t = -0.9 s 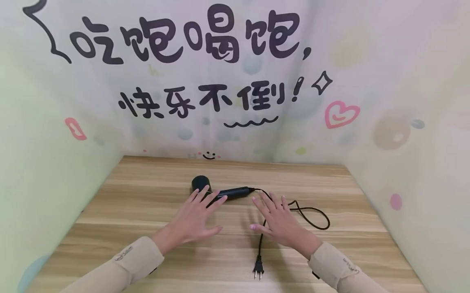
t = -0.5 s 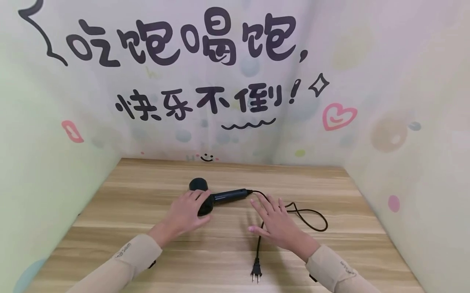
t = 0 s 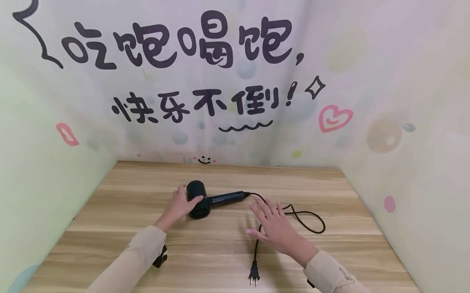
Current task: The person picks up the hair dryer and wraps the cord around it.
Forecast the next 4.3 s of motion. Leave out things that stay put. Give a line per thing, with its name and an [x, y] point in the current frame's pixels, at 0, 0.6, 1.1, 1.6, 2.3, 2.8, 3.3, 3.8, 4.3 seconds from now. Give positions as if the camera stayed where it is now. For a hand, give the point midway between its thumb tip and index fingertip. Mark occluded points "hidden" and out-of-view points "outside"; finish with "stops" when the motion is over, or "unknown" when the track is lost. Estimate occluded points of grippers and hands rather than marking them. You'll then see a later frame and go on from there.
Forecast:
dark hair dryer with cord: [214, 201] [212, 201] [213, 199] [216, 190] [218, 195] [227, 201] [238, 206] [239, 201] [237, 200]
left hand: [192, 190] [196, 193] [196, 189] [198, 179] [200, 181] [211, 190] [223, 197] [224, 194] [220, 194]
right hand: [248, 216] [247, 217] [250, 218] [262, 203] [277, 208] [275, 208] [256, 208] [244, 209] [239, 213]

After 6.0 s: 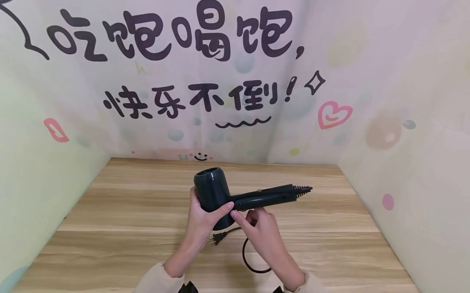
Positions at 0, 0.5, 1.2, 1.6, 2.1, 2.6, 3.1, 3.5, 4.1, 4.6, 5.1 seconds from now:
dark hair dryer with cord: [240, 202] [237, 203] [237, 225] [236, 217] [237, 229] [240, 227] [231, 209] [222, 194] [225, 196] [233, 210] [234, 227]
left hand: [218, 193] [216, 193] [223, 201] [220, 199] [225, 205] [228, 204] [216, 191] [203, 182] [204, 185] [214, 194] [219, 204]
right hand: [236, 214] [234, 217] [249, 222] [252, 215] [252, 215] [254, 215] [240, 221] [223, 227] [224, 221] [246, 206] [241, 220]

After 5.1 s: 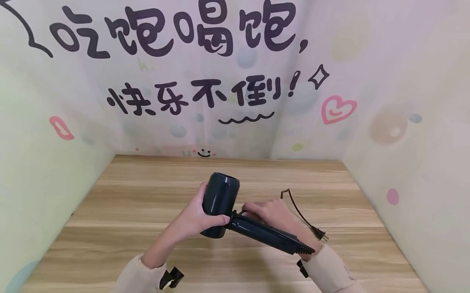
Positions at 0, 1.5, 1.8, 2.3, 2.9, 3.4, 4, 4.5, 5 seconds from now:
dark hair dryer with cord: [238, 223] [236, 213] [234, 205] [233, 198] [233, 196] [238, 203] [240, 223] [240, 229] [236, 220]
left hand: [223, 200] [219, 194] [214, 188] [212, 183] [210, 181] [214, 185] [225, 193] [229, 199] [221, 196]
right hand: [245, 216] [255, 211] [247, 219] [228, 228] [231, 221] [233, 207] [249, 207] [256, 207] [244, 216]

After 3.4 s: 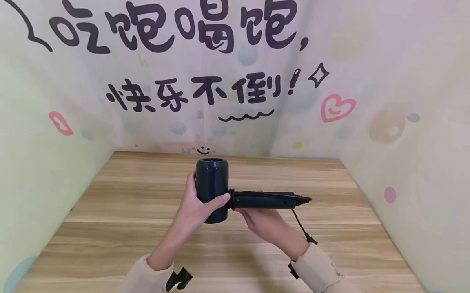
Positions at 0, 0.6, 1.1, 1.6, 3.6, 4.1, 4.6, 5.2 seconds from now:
dark hair dryer with cord: [238, 199] [240, 220] [240, 225] [236, 216] [238, 205] [240, 235] [237, 242] [231, 222]
left hand: [215, 182] [226, 190] [229, 195] [221, 192] [212, 181] [231, 200] [233, 206] [223, 193]
right hand: [233, 204] [249, 204] [256, 204] [244, 212] [236, 206] [246, 216] [254, 219] [249, 223]

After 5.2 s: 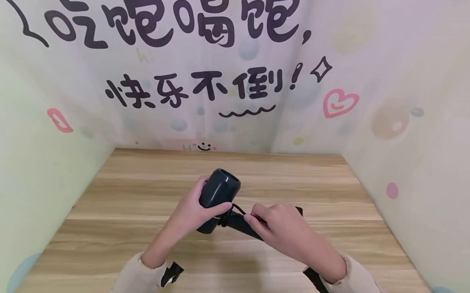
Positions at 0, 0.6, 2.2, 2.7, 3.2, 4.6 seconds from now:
dark hair dryer with cord: [232, 220] [231, 195] [242, 204] [243, 221] [245, 235] [235, 206]
left hand: [224, 191] [212, 173] [218, 185] [226, 191] [233, 198] [218, 188]
right hand: [251, 221] [240, 216] [236, 227] [234, 233] [247, 225] [241, 195]

